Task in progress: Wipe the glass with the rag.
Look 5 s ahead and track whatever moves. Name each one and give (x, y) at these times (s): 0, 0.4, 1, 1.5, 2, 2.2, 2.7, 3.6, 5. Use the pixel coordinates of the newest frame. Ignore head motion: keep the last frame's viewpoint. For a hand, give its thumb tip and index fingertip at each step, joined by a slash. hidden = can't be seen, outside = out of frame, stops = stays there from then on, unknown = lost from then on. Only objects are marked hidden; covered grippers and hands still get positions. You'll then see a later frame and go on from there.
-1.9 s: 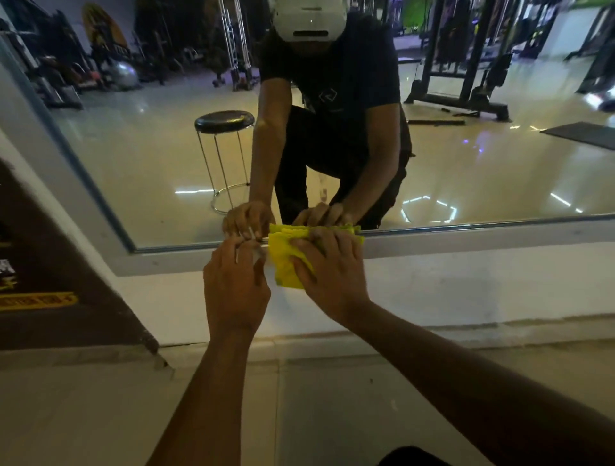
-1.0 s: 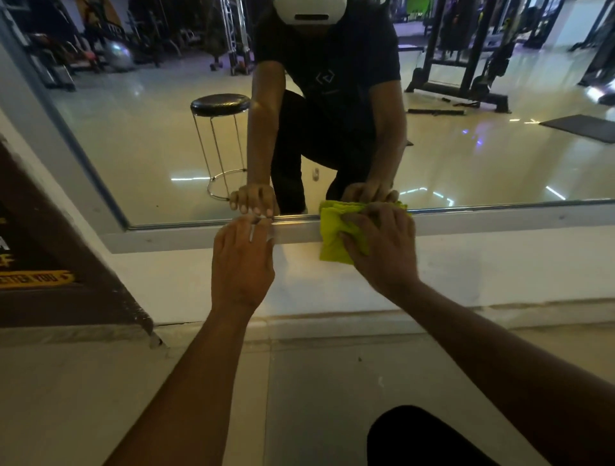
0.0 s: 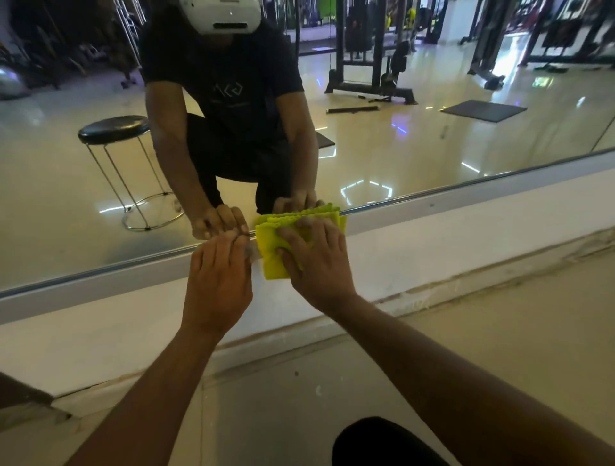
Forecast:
yellow rag: (292, 242) (277, 244) (179, 270) (118, 282) (54, 300) (77, 296) (18, 306) outside outside
left hand: (243, 258)/(236, 242) (231, 260)/(225, 246) (117, 299)/(101, 274) (74, 313)/(45, 289) (3, 350)/outside outside outside outside outside
right hand: (284, 246)/(287, 228) (272, 249)/(274, 229) (169, 274)/(172, 252) (110, 288)/(112, 266) (46, 303)/(53, 282) (77, 296)/(80, 275) (18, 310)/(25, 289) outside outside

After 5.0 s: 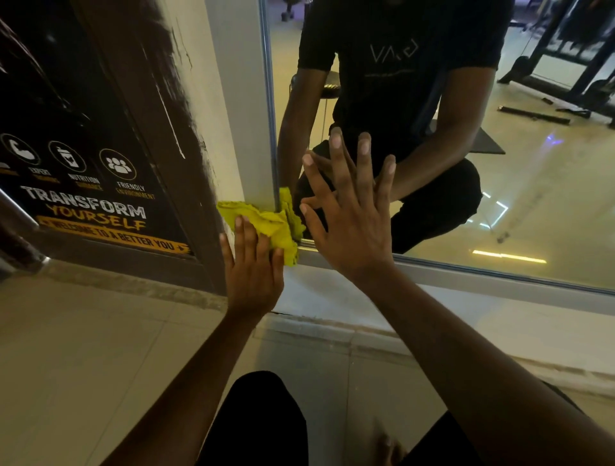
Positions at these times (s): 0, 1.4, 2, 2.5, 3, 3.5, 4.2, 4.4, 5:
yellow rag: (266, 229) (256, 205) (252, 177) (253, 157) (250, 140) (233, 13) outside outside outside
left hand: (276, 246)/(259, 223) (283, 222)/(278, 187) (283, 193)/(277, 150) (284, 180)/(283, 133) (282, 164)/(281, 114) (279, 44)/outside outside outside unknown
right hand: (311, 194)/(322, 151) (311, 155)/(328, 106) (326, 141)/(343, 85) (330, 128)/(348, 64) (332, 115)/(351, 53) outside outside outside unknown

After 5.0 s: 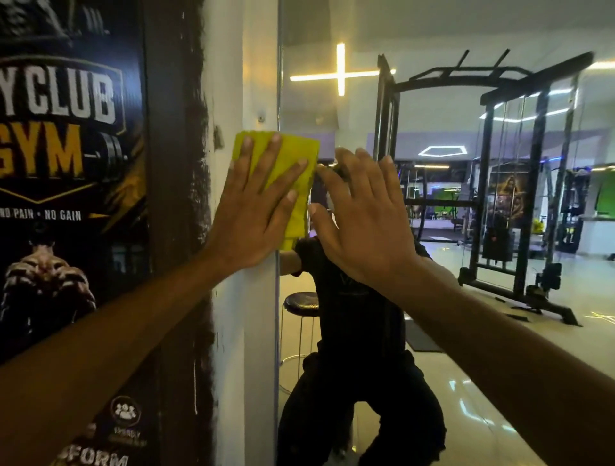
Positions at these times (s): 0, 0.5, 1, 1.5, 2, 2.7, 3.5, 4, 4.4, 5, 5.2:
yellow rag: (275, 184) (278, 142) (280, 111) (279, 102) (277, 69) (277, 52) (279, 34) (279, 29) outside outside outside
left hand: (291, 192)/(296, 155) (304, 143)/(311, 105) (307, 114)/(311, 72) (305, 104)/(312, 62) (302, 67)/(308, 24) (300, 53)/(303, 8) (302, 22)/outside (304, 29)/outside outside outside outside
right hand: (319, 200)/(328, 165) (326, 179)/(341, 127) (328, 180)/(340, 130) (327, 179)/(339, 132) (329, 94)/(345, 44) (327, 104)/(342, 47) (322, 103)/(338, 47) (328, 84)/(342, 49) outside outside outside

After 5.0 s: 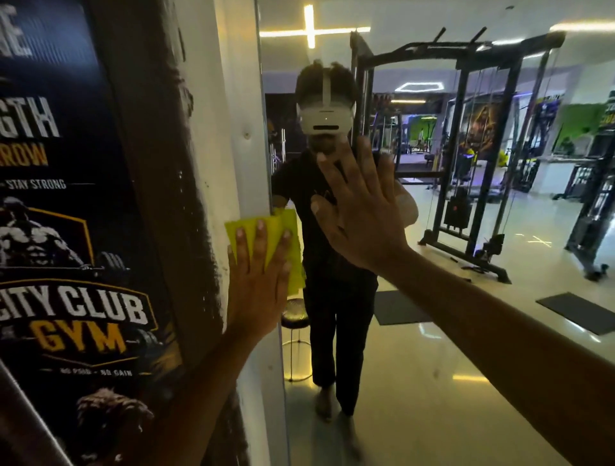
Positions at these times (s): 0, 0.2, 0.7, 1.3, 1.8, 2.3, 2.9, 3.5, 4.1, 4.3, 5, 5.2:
yellow rag: (266, 252) (261, 222) (266, 200) (264, 145) (253, 102) (247, 53) (256, 79) outside outside outside outside outside
left hand: (286, 264)/(276, 232) (282, 231)/(279, 197) (287, 209)/(289, 171) (287, 155)/(288, 115) (275, 109)/(275, 64) (270, 63)/(267, 5) (276, 95)/(281, 49) outside outside outside outside outside
right hand: (321, 194)/(330, 151) (322, 199)/(330, 155) (321, 197)/(330, 154) (319, 199)/(330, 154) (321, 146)/(335, 114) (299, 10)/outside outside outside outside outside outside outside

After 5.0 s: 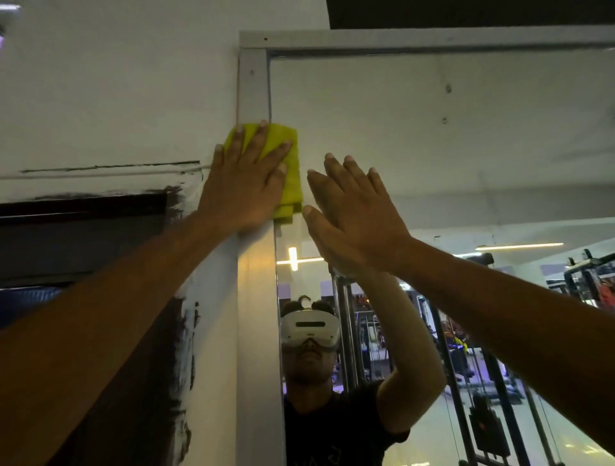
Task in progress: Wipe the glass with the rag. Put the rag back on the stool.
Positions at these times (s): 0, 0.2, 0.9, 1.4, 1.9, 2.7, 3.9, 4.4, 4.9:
yellow rag: (264, 170) (263, 144) (259, 243) (264, 294) (254, 337) outside outside outside hidden
left hand: (282, 167)/(284, 138) (284, 137)/(281, 114) (286, 248)/(290, 209) (287, 305)/(302, 260) (291, 353)/(285, 292) outside/(297, 448) outside outside unknown
right hand: (307, 203)/(312, 167) (309, 204)/(311, 168) (317, 267)/(319, 219) (323, 347)/(332, 281) (329, 412)/(336, 338) (353, 444)/(359, 360) outside/(369, 457) outside unknown

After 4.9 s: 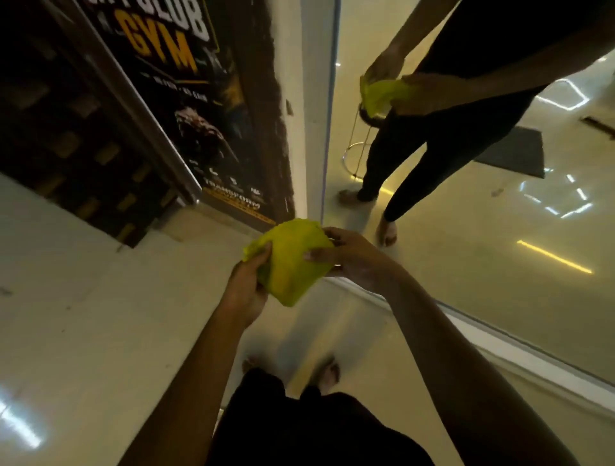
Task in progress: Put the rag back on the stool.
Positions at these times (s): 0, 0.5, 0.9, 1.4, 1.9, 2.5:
yellow rag: (291, 259) (220, 344) outside outside outside outside
left hand: (272, 246)/(278, 243) (197, 377)/(189, 358) outside outside outside outside
right hand: (308, 254)/(307, 237) (208, 333)/(204, 315) outside outside outside outside

